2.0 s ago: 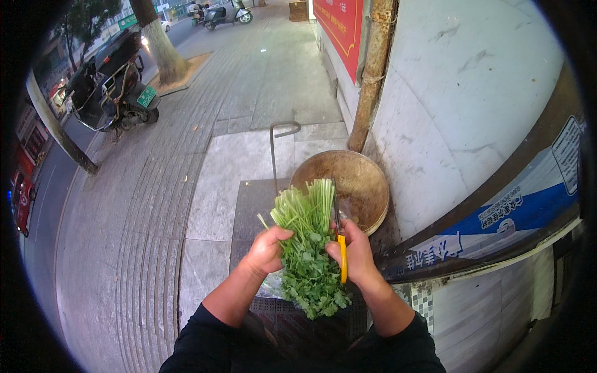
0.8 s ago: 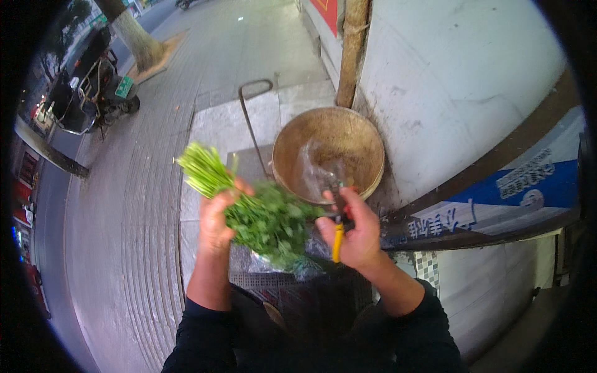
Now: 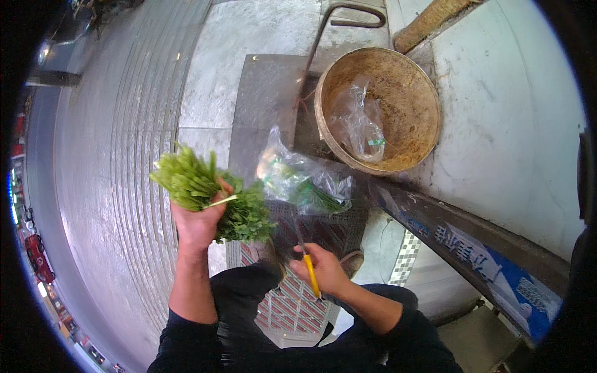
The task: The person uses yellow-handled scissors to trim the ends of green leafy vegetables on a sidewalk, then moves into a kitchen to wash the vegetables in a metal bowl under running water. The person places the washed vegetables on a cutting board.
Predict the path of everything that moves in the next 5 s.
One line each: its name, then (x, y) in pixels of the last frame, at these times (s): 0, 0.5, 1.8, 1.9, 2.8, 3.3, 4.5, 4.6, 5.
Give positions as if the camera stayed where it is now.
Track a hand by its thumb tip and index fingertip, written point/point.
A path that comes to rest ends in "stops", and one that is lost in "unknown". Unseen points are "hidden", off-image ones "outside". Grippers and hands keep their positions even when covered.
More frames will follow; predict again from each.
bunch of leafy green cilantro: (213, 198) (214, 295) hidden hidden hidden hidden hidden hidden hidden
scissors with yellow and red handles: (306, 256) (354, 328) (543, 260) hidden hidden hidden hidden hidden hidden
left hand: (223, 195)/(218, 182) (256, 324)/(252, 303) unknown
right hand: (293, 268)/(298, 252) (340, 338)/(354, 320) (541, 264)/(542, 260) (543, 257)/(544, 250) (414, 360)/(406, 357) (443, 350)/(436, 348) (504, 306)/(501, 307) (508, 306)/(504, 308) (522, 316)/(519, 316)

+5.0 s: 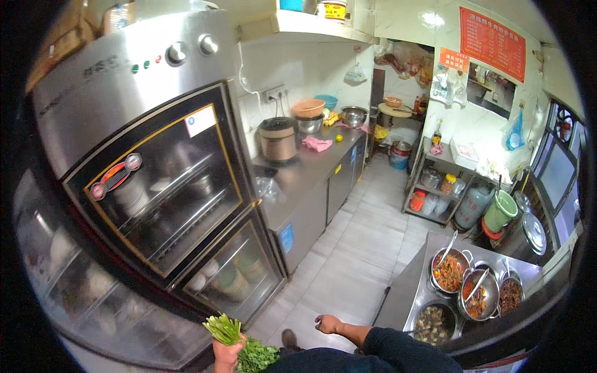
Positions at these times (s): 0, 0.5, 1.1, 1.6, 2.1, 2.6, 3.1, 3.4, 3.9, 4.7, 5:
bunch of leafy green cilantro: (241, 345) (293, 234) (339, 173) (358, 138) (360, 125) (352, 121) (340, 120) (347, 126) (343, 132) (334, 138) (334, 140)
orange colander of chopped greens: (309, 108) (309, 108) (309, 108) (309, 108) (309, 108) (309, 108) (309, 108) (309, 108) (303, 108) (316, 138) (316, 138)
left hand: (243, 340)/(232, 323) (296, 235)/(297, 223) (341, 171)/(338, 166) (360, 138)/(359, 135) (362, 125)/(360, 122) (353, 121)/(348, 119) (342, 119)/(337, 119) (347, 126)/(343, 127) (343, 131)/(339, 133) (334, 136)/(329, 140) (335, 139)/(329, 141)
right hand: (315, 327)/(315, 322) (370, 333)/(373, 334) (388, 240)/(389, 241) (401, 235)/(402, 240) (405, 185)/(406, 187) (384, 169)/(383, 171) (350, 126)/(347, 128) (318, 108)/(318, 113) (319, 111)/(318, 113) (315, 119)/(315, 122) (310, 123)/(311, 126)

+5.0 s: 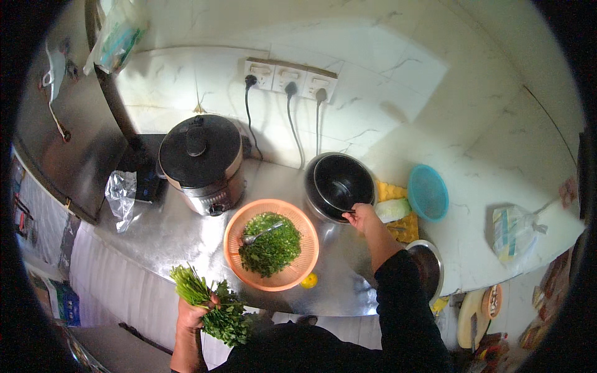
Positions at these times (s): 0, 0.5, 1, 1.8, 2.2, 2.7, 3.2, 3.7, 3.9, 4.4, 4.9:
bunch of leafy green cilantro: (211, 304) (218, 297) (286, 300) (421, 351) (454, 329) (471, 305) (449, 298) (451, 293) (446, 297) (443, 297) hidden
black metal pot: (343, 183) (358, 163) (411, 251) (464, 346) (476, 320) (460, 269) (439, 257) (459, 252) (459, 252) (444, 255) (449, 253)
left hand: (214, 304)/(209, 292) (223, 299)/(217, 287) (287, 310)/(290, 286) (418, 358)/(427, 343) (450, 339)/(457, 331) (468, 316)/(473, 306) (452, 307)/(449, 301) (457, 298)/(447, 296) (452, 303)/(443, 301) (449, 306)/(442, 299) unknown
right hand: (352, 204)/(348, 207) (375, 195)/(375, 192) (415, 286)/(411, 284) (445, 367)/(442, 364) (462, 341)/(460, 339) (453, 284)/(451, 284) (436, 268)/(435, 271) (485, 227)/(487, 224) (482, 240)/(484, 239) (434, 269)/(430, 271) (435, 269)/(432, 269)

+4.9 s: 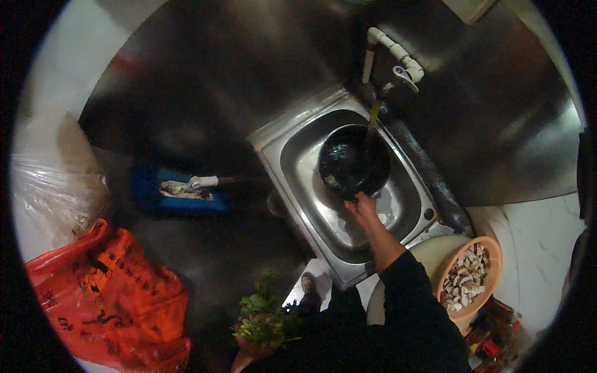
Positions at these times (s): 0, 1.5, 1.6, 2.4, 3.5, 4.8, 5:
bunch of leafy green cilantro: hidden hidden hidden hidden (282, 346) (295, 261) (295, 216)
black metal pot: (354, 162) (315, 145) (316, 146) (342, 163) (332, 147) stops
right hand: (356, 193)/(354, 192) (316, 184)/(304, 185) (320, 184)/(307, 185) (347, 185)/(343, 189) (382, 315)/(386, 301) (451, 303)/(447, 300) (450, 307)/(444, 304)

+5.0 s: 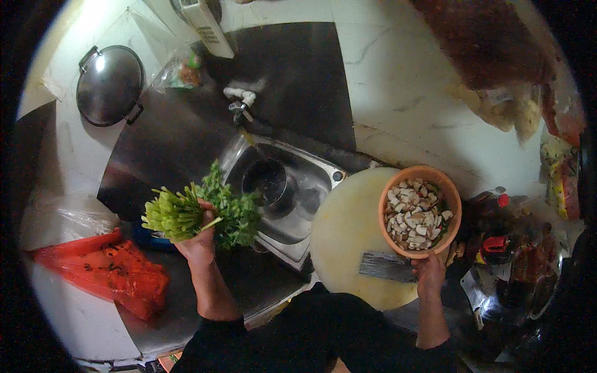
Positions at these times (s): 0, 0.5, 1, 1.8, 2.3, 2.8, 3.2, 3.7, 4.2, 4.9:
bunch of leafy green cilantro: (203, 214) (192, 199) (186, 204) (203, 204) (205, 209) (208, 209) (208, 208) (209, 210) (212, 209) (217, 208)
left hand: (210, 209)/(195, 200) (192, 196)/(180, 186) (191, 200)/(181, 194) (207, 202)/(197, 196) (211, 208)/(205, 202) (214, 207)/(209, 203) (213, 205)/(207, 202) (213, 206)/(206, 201) (215, 206)/(210, 201) (222, 204)/(213, 195)
right hand: (433, 251)/(428, 253) (388, 264)/(388, 265) (317, 239)/(320, 236) (298, 199)/(303, 197) (295, 198)/(300, 201) (294, 200)/(294, 203) (294, 203)/(295, 207) (295, 203)/(296, 209) (293, 205)/(295, 211) (293, 197)/(296, 203)

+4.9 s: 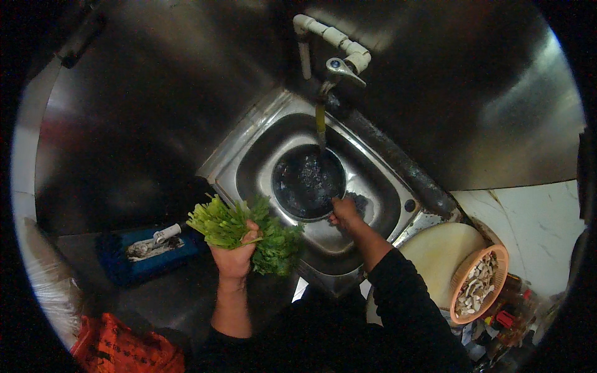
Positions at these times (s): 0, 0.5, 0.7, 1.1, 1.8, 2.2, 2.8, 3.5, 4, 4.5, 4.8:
bunch of leafy green cilantro: (246, 235) (250, 236) (255, 235) (266, 241) (261, 244) (241, 232) (252, 202) (308, 177) (311, 184) (317, 187) (319, 189)
left hand: (255, 229)/(238, 211) (259, 234)/(243, 216) (263, 234)/(250, 218) (272, 239)/(256, 216) (265, 241)/(252, 223) (239, 224)/(223, 211) (249, 193)/(238, 182) (317, 174)/(303, 169) (316, 179)/(310, 176) (320, 180)/(320, 179) (321, 179)/(319, 182)
right hand: (331, 198)/(332, 204) (340, 215)/(343, 213) (348, 222)/(350, 216) (358, 239)/(360, 224) (369, 240)/(369, 231) (369, 241)/(369, 233) (370, 240)/(369, 232) (378, 218)/(379, 210) (345, 94)/(364, 65) (363, 83)/(365, 78) (373, 85)/(373, 82)

